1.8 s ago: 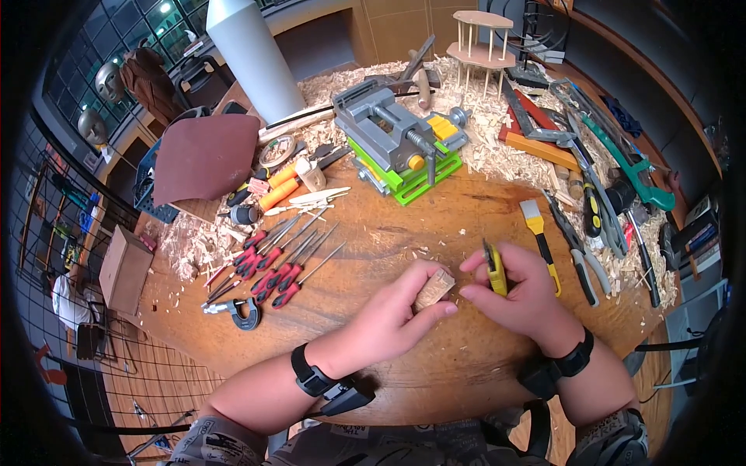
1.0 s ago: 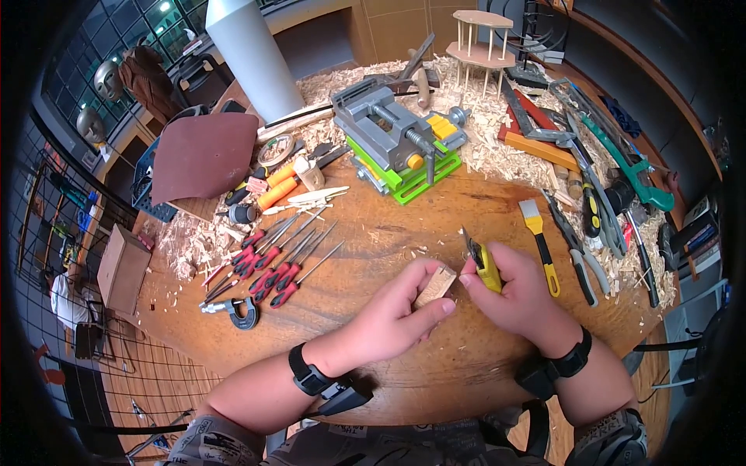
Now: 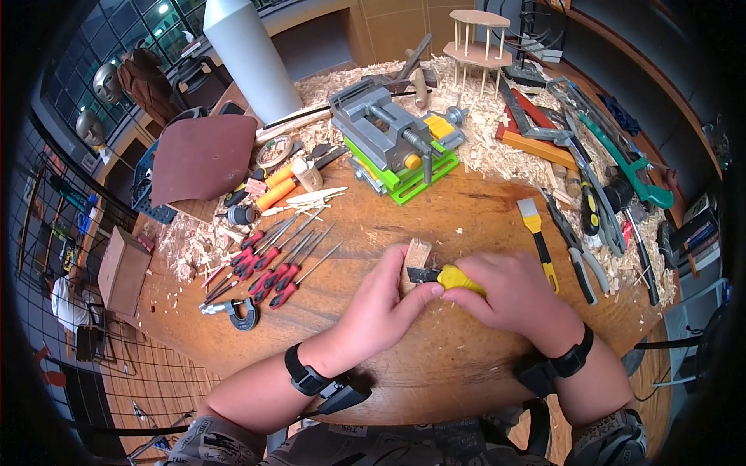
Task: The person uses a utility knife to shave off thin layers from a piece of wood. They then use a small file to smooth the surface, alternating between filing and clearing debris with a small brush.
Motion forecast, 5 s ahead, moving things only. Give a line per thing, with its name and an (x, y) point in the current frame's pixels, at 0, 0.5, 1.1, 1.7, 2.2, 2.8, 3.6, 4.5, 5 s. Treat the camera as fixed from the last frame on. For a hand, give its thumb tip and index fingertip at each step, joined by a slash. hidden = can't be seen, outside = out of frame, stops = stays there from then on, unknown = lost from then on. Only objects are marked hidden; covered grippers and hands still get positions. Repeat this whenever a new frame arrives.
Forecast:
yellow utility knife: (455, 278) (454, 273) (468, 261) (454, 281) (451, 271) (450, 278) (446, 270) stops
left hand: (440, 287)/(421, 256) (438, 279)/(420, 266) (415, 264)/(418, 252) (437, 289)/(418, 265) (434, 275)/(415, 260) (433, 281)/(421, 264) (429, 266)/(424, 256) (433, 267)/(421, 258) (436, 269)/(426, 262)
right hand: (447, 297)/(466, 278) (446, 291)/(467, 272) (460, 275)/(473, 255) (448, 299)/(460, 277) (441, 293)/(457, 269) (444, 298)/(458, 274) (437, 290)/(455, 268) (436, 288)/(458, 268) (437, 291)/(461, 273)

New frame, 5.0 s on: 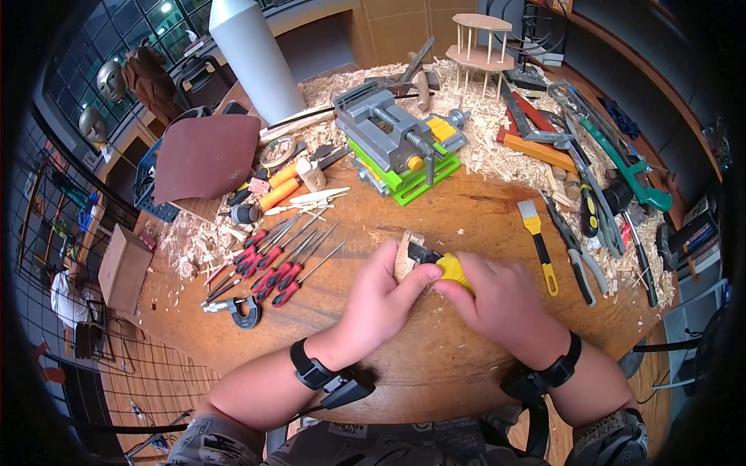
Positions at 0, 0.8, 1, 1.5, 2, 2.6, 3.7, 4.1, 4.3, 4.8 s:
yellow utility knife: (451, 268) (484, 247) (482, 247) (484, 249) (478, 258) (476, 250) (450, 277) stops
small flat piece of wood: (406, 261) (395, 277) (391, 279) (396, 272) (400, 266) (398, 259) (410, 251) stops
left hand: (437, 268)/(428, 261) (393, 246)/(419, 255) (386, 245)/(419, 259) (391, 250)/(424, 241) (393, 244)/(430, 229) (387, 238)/(427, 233) (435, 288)/(423, 242) (432, 283)/(418, 248) stops
right hand: (439, 289)/(462, 272) (469, 261)/(484, 236) (467, 264)/(482, 235) (466, 267)/(480, 238) (463, 277)/(474, 242) (464, 270)/(478, 230) (451, 299)/(450, 263) (451, 295)/(450, 259) stops

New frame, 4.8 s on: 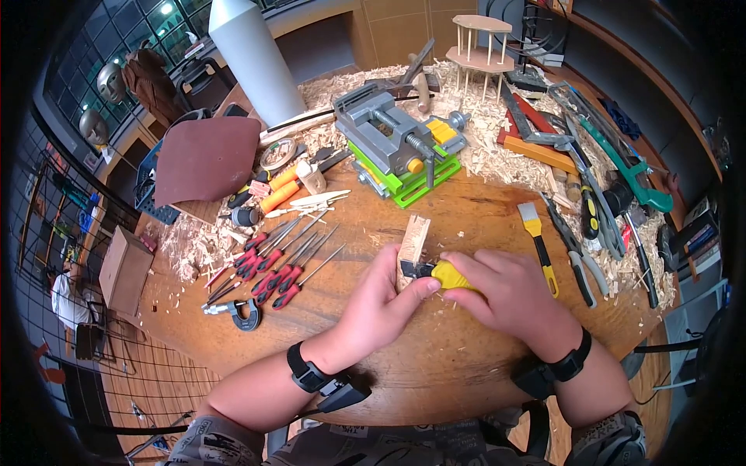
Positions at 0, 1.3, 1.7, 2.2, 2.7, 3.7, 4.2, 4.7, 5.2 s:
yellow utility knife: (448, 275) (451, 278) (449, 281) (450, 282) (449, 280) (451, 274) (449, 276) (455, 260) (473, 250)
left hand: (432, 285)/(422, 255) (437, 283)/(424, 256) (434, 286)/(421, 259) (436, 286)/(421, 256) (433, 281)/(421, 257) (434, 279)/(426, 258) (433, 280)/(424, 262) (432, 267)/(427, 264) (418, 264)/(420, 242)
right hand: (450, 297)/(452, 261) (453, 298)/(455, 262) (451, 301)/(453, 267) (453, 302)/(452, 268) (453, 299)/(455, 266) (453, 295)/(455, 258) (451, 298)/(454, 263) (455, 281)/(466, 241) (467, 267)/(474, 230)

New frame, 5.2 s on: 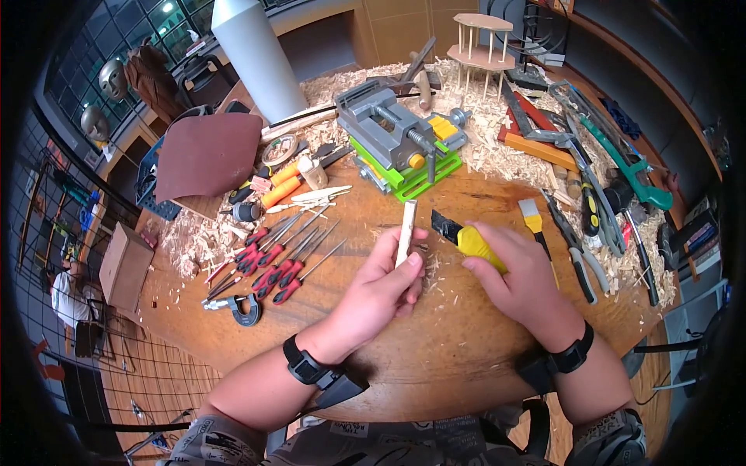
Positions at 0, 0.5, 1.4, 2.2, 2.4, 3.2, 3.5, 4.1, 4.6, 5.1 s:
yellow utility knife: (474, 243) (449, 280) (443, 278) (466, 255) (452, 276) (444, 278) (442, 269) (444, 280) (443, 267) (448, 280)
small flat piece of wood: (403, 246) (409, 247) (413, 239) (414, 236) (416, 236) stops
left hand: (420, 258)/(422, 236) (441, 291)/(435, 238) (434, 279)/(433, 231) (427, 272)/(432, 231) (439, 284)/(433, 232) (441, 281)/(439, 237) (436, 273)/(434, 233) (440, 289)/(436, 235) (437, 281)/(435, 242) (446, 289)/(438, 234)
right hand: (468, 261)/(475, 224) (452, 298)/(451, 260) (444, 300)/(445, 264) (461, 274)/(468, 237) (452, 292)/(454, 256) (446, 299)/(448, 264) (445, 296)/(448, 257) (445, 302)/(446, 266) (447, 292)/(445, 249) (447, 303)/(451, 269)

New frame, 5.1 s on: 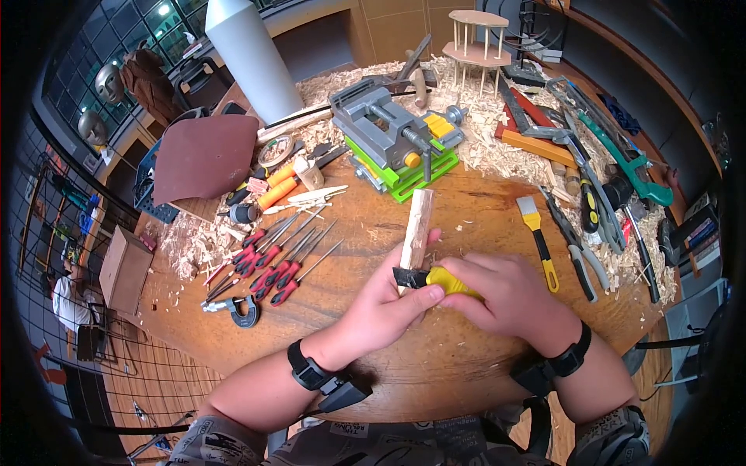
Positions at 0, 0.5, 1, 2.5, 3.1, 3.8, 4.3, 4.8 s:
left hand: (443, 289)/(434, 234) (437, 285)/(436, 241) (433, 274)/(435, 241) (436, 276)/(439, 244) (434, 272)/(434, 259) (440, 280)/(434, 268) (437, 281)/(426, 269) (439, 282)/(434, 264)
right hand: (444, 303)/(447, 268) (444, 298)/(447, 263) (441, 291)/(446, 248) (443, 297)/(446, 260) (443, 290)/(449, 253) (447, 299)/(451, 268) stops

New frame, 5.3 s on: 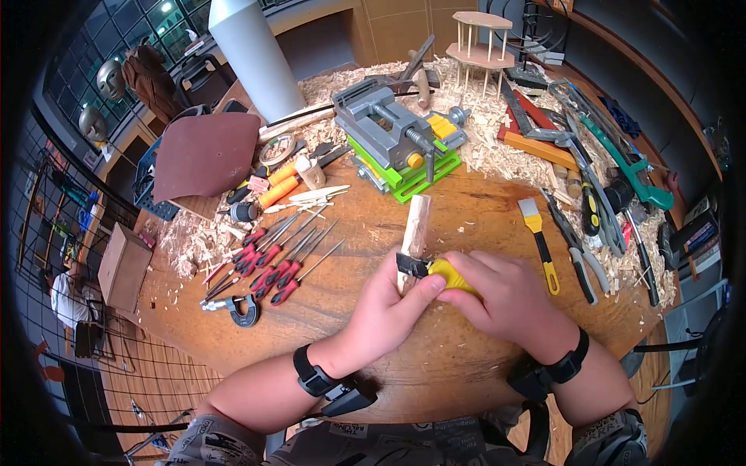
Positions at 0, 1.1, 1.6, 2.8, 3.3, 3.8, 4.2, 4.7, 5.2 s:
yellow utility knife: (445, 274) (448, 286) (450, 285) (447, 266) (477, 251) (454, 274) (451, 283) (449, 278) (447, 273)
left hand: (437, 277)/(433, 266) (447, 292)/(443, 276) (445, 291)/(444, 278) (422, 264)/(427, 273) (413, 260)/(424, 256) (436, 291)/(434, 242) (439, 289)/(430, 236) (436, 288)/(425, 238) (436, 279)/(427, 242)
right hand: (444, 295)/(452, 259) (451, 308)/(453, 278) (451, 303)/(450, 271) (446, 290)/(456, 254) (464, 269)/(478, 232) (451, 293)/(456, 257) (449, 304)/(452, 270) (447, 300)/(451, 265) (444, 295)/(450, 260)

